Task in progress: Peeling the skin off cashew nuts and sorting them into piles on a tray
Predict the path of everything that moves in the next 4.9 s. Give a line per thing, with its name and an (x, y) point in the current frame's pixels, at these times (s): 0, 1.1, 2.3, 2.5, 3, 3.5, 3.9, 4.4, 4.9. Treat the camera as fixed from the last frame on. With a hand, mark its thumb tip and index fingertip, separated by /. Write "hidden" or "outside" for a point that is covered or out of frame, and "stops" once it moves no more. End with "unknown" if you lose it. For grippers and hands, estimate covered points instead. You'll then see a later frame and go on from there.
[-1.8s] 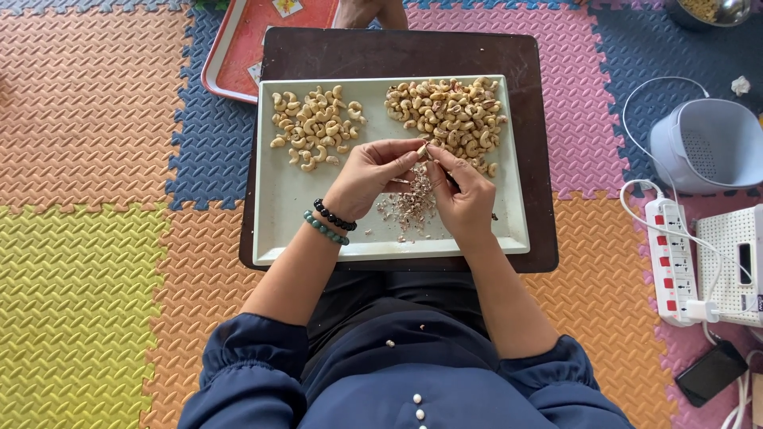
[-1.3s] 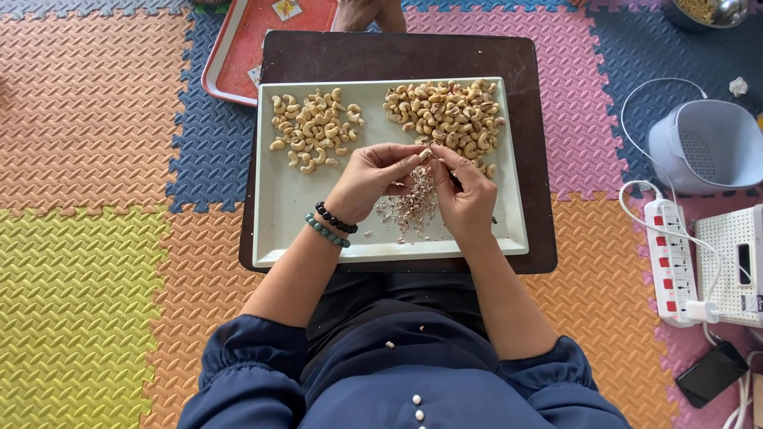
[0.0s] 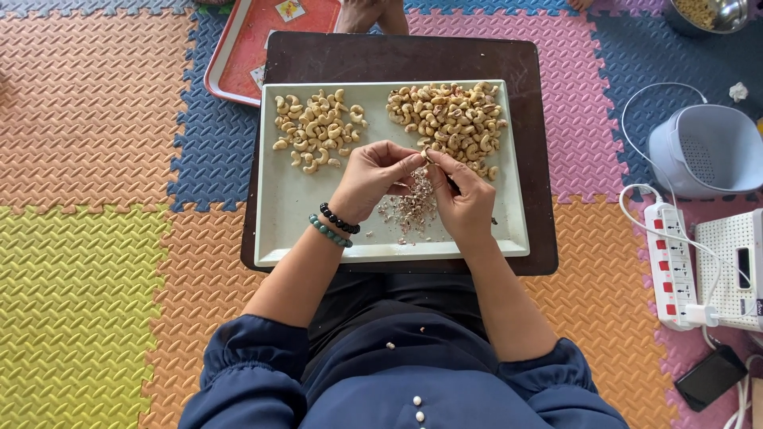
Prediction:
small black-handled peeling knife: (455, 187) (476, 182) (458, 187) (458, 188) (452, 190) (450, 193) (451, 194) (458, 188) (452, 189)
left hand: (418, 157)/(415, 156) (403, 136)/(416, 131) (421, 165)/(423, 143) (421, 163)/(425, 143) (415, 150)/(420, 150) (415, 152)/(419, 154) (416, 155)/(421, 156) (415, 150)/(421, 140) (420, 155)/(418, 145)
right hand: (431, 165)/(429, 153) (458, 158)/(458, 147) (434, 167)/(436, 152) (434, 168)/(433, 150) (424, 171)/(420, 160) (421, 174)/(417, 163) (422, 174)/(418, 165) (431, 166)/(431, 149) (428, 169)/(426, 154)

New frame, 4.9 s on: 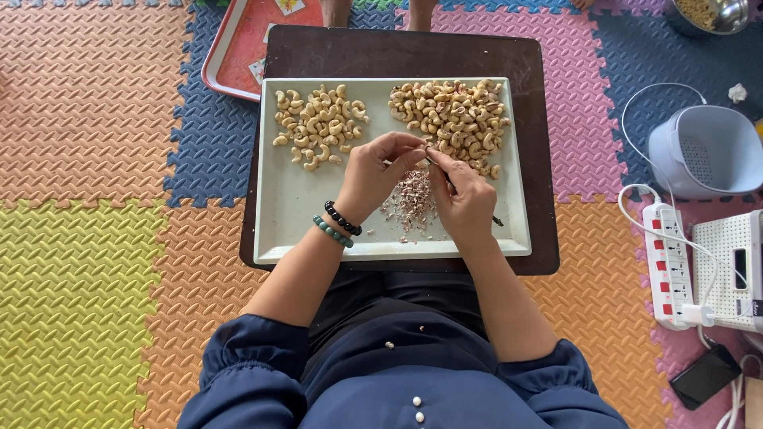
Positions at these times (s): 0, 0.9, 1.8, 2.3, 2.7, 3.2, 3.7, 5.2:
left hand: (421, 152)/(419, 141) (416, 149)/(424, 141) (418, 148)/(421, 137) (416, 150)/(421, 140) (416, 147)/(420, 137) (416, 149)/(420, 137) (417, 148)/(421, 137) (429, 166)/(423, 142)

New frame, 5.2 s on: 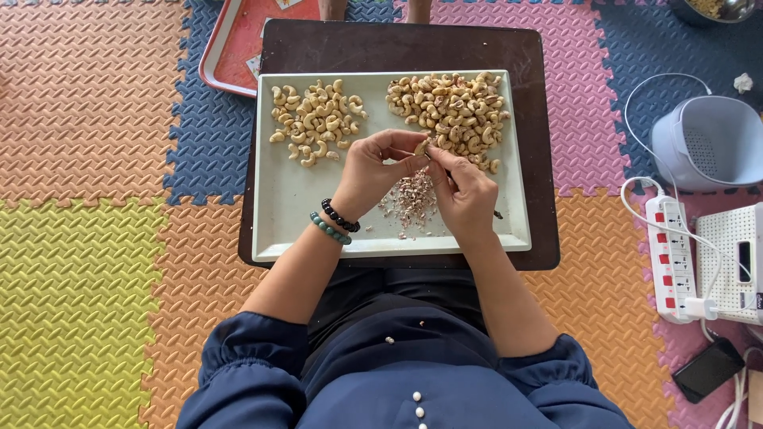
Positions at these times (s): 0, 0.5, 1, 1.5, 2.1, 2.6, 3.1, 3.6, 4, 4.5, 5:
small black-handled peeling knife: (453, 182) (455, 182) (460, 179) (460, 179) (462, 178) (458, 180) (477, 173) (472, 174) (459, 178) stops
left hand: (428, 161)/(422, 136) (428, 162)/(419, 139) (423, 149)/(426, 135) (424, 154)/(426, 140) (419, 155)/(428, 140) (421, 151)/(425, 140) (378, 130)/(383, 109) (417, 140)/(425, 124) (422, 153)/(424, 132) (422, 149)/(426, 141) (426, 155)/(426, 137)
right hand: (431, 161)/(428, 148) (433, 162)/(428, 153) (438, 158)/(437, 143) (441, 154)/(436, 144) (443, 153)/(438, 143) (438, 156)/(432, 148) (464, 149)/(464, 127) (455, 150)/(454, 133) (436, 158)/(438, 139) (433, 158)/(432, 145) (429, 162)/(434, 143)

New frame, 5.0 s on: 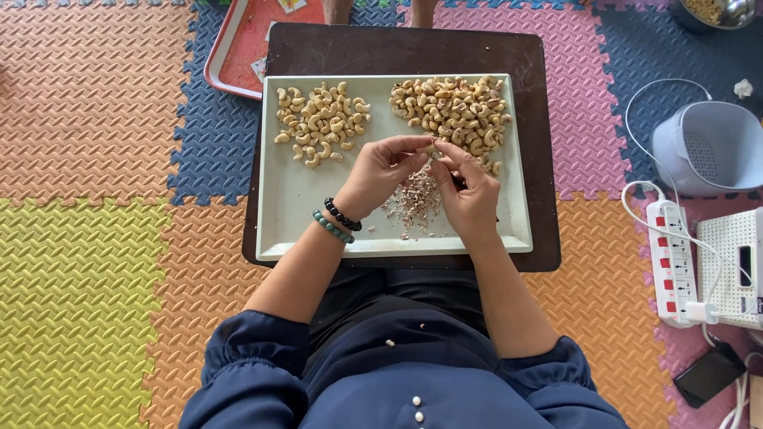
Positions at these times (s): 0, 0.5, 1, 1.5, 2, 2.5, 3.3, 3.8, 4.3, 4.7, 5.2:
small black-handled peeling knife: (459, 182) (461, 180) (459, 183) (458, 181) (457, 181) (464, 180) (488, 196) (486, 197) (468, 175) (462, 182) (460, 183)
cashew nut: hidden hidden hidden hidden hidden hidden hidden hidden (444, 154) (425, 144) (429, 150)
left hand: (428, 157)/(429, 139) (427, 157)/(427, 140) (428, 160)/(427, 140) (430, 162)/(427, 142) (428, 161)/(425, 146) (415, 140)/(425, 135) (365, 119)/(364, 93) (396, 143)/(371, 118) (433, 152)/(440, 145) (420, 154)/(423, 127) (422, 158)/(426, 142)
right hand: (432, 163)/(436, 145) (438, 159)/(437, 144) (433, 166)/(433, 149) (436, 162)/(436, 148) (434, 160)/(430, 151) (440, 159)/(439, 143) (447, 156)/(467, 124) (444, 167)/(453, 138) (434, 163)/(461, 130) (438, 164)/(439, 144) (433, 165)/(435, 149)

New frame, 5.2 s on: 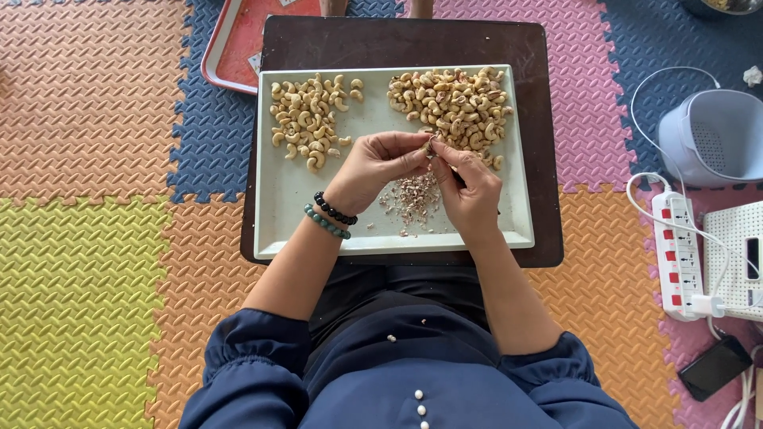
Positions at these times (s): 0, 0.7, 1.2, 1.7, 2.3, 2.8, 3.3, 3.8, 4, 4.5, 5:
left hand: (421, 153)/(425, 137) (424, 155)/(425, 134) (427, 157)/(425, 134) (426, 158)/(422, 135) (426, 159)/(423, 133) (427, 161)/(420, 128) (427, 166)/(418, 121) (425, 162)/(417, 119) (428, 167)/(420, 118) (426, 164)/(416, 115) (424, 155)/(413, 113)

